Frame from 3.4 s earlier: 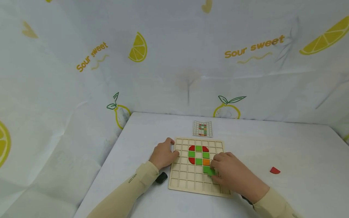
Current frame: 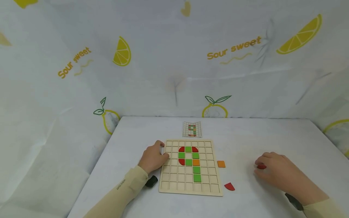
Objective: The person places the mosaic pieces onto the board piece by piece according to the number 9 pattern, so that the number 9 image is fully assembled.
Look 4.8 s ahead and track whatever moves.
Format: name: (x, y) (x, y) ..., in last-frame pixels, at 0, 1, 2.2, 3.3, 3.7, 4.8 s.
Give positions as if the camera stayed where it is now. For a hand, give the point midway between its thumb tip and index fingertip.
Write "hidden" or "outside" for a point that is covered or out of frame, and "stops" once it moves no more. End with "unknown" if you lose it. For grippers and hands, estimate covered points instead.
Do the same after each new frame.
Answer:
red quarter-circle tile: (262, 167) (261, 165) (258, 165) (211, 171) (202, 178) (197, 186)
right hand: (261, 171) (266, 168) (263, 169) (214, 175) (207, 181) (202, 189)

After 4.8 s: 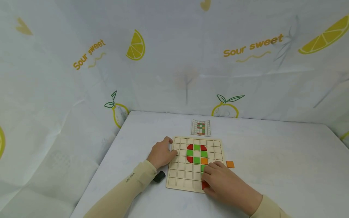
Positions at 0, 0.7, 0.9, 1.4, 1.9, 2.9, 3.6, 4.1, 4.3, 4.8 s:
orange square tile: (230, 164) (230, 164) (230, 164) (230, 164) (230, 165) (226, 164) (205, 171) (199, 180) (197, 182) (197, 184)
right hand: (210, 188) (209, 187) (209, 187) (228, 175) (238, 168) (231, 168) (211, 175) (206, 184) (205, 186) (205, 187)

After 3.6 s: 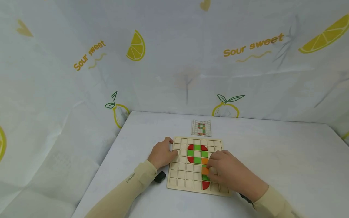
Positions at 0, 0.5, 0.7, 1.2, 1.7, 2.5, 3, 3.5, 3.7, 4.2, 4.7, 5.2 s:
orange square tile: (206, 171) (199, 180) (198, 182) stops
red quarter-circle tile: hidden hidden hidden hidden hidden (239, 188) (239, 189) (239, 189) (238, 188) (237, 185) (217, 176) (198, 176)
right hand: (212, 175) (207, 184) (206, 187) (206, 187) (207, 186) (238, 192) (249, 194) (248, 194) (246, 193) (245, 191) (224, 181) (205, 180)

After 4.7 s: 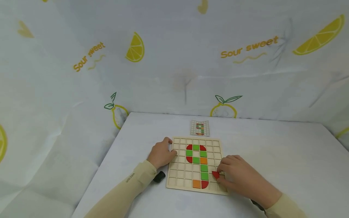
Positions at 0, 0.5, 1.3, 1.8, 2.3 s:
red quarter-circle tile: (216, 175) (197, 176) (189, 182) stops
right hand: (223, 180) (204, 179) (195, 185) stops

